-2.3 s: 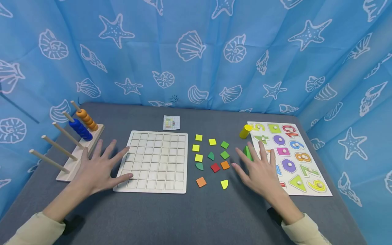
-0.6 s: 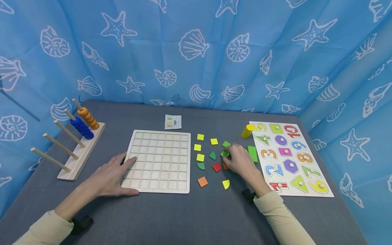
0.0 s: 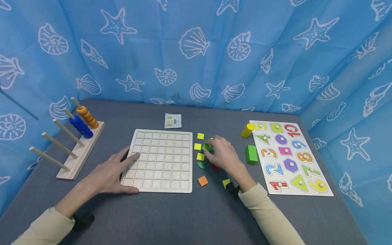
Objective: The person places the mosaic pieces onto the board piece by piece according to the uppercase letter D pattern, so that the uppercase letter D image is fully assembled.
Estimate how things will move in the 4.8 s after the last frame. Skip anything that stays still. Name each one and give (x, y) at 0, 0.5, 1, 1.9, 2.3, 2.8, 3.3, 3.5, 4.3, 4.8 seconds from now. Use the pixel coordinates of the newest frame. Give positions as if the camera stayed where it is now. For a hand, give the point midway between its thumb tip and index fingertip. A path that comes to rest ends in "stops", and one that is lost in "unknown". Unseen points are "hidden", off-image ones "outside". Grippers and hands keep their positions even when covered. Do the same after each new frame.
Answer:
green square tile: (206, 147) (180, 142) (153, 139) (146, 141) stops
right hand: (208, 148) (181, 142) (156, 140) (148, 143) (148, 141) (150, 142) (150, 142) (151, 142) (200, 137) (221, 139)

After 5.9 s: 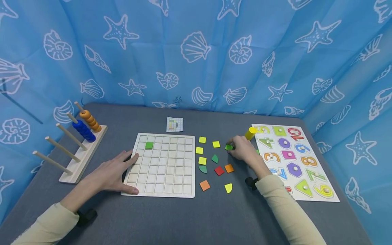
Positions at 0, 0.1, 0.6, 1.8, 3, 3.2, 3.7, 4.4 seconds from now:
green square tile: (228, 147) (229, 147) (226, 146) (188, 140) (158, 145) stops
right hand: (231, 148) (231, 148) (229, 146) (190, 140) (161, 145) stops

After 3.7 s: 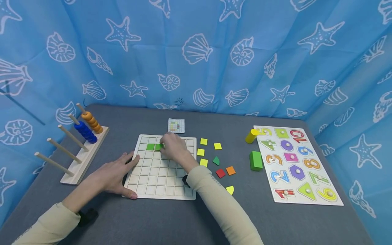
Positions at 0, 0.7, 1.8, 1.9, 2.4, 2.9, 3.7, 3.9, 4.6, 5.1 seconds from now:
yellow square tile: (200, 152) (200, 152) (200, 152) (200, 152) (200, 152) (200, 152) (201, 151) (200, 151) (189, 148) (177, 148)
right hand: (164, 146) (162, 149) (191, 147) (195, 148) (205, 154) (202, 153) (203, 152) (203, 152) (191, 149) (179, 148)

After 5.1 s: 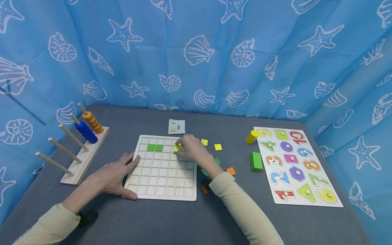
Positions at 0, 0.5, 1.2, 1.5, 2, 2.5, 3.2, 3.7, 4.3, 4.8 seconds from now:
yellow square tile: (178, 148) (168, 147) stops
right hand: (180, 148) (170, 148) (169, 148) (168, 149) (168, 150) (168, 149) (186, 154) (205, 160) (218, 163) (218, 162)

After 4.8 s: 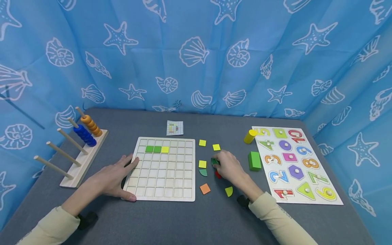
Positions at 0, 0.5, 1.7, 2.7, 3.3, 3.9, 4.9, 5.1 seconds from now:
dark green quarter-circle tile: (214, 161) (212, 161) (188, 156) (173, 156) stops
right hand: (216, 163) (215, 163) (189, 157) (174, 156) (173, 159) (174, 161) (184, 165) (191, 168)

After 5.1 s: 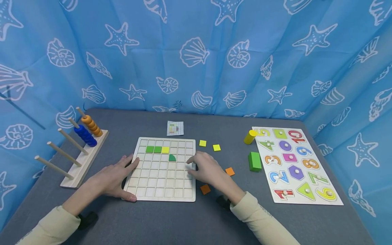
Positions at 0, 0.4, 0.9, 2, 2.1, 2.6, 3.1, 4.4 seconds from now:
red square tile: (220, 174) (219, 174) (219, 174) (215, 176) (214, 175) (199, 171) (182, 169) (172, 165)
right hand: (191, 168) (210, 174) (220, 176) (216, 178) (215, 177) (200, 173) (182, 171) (176, 167)

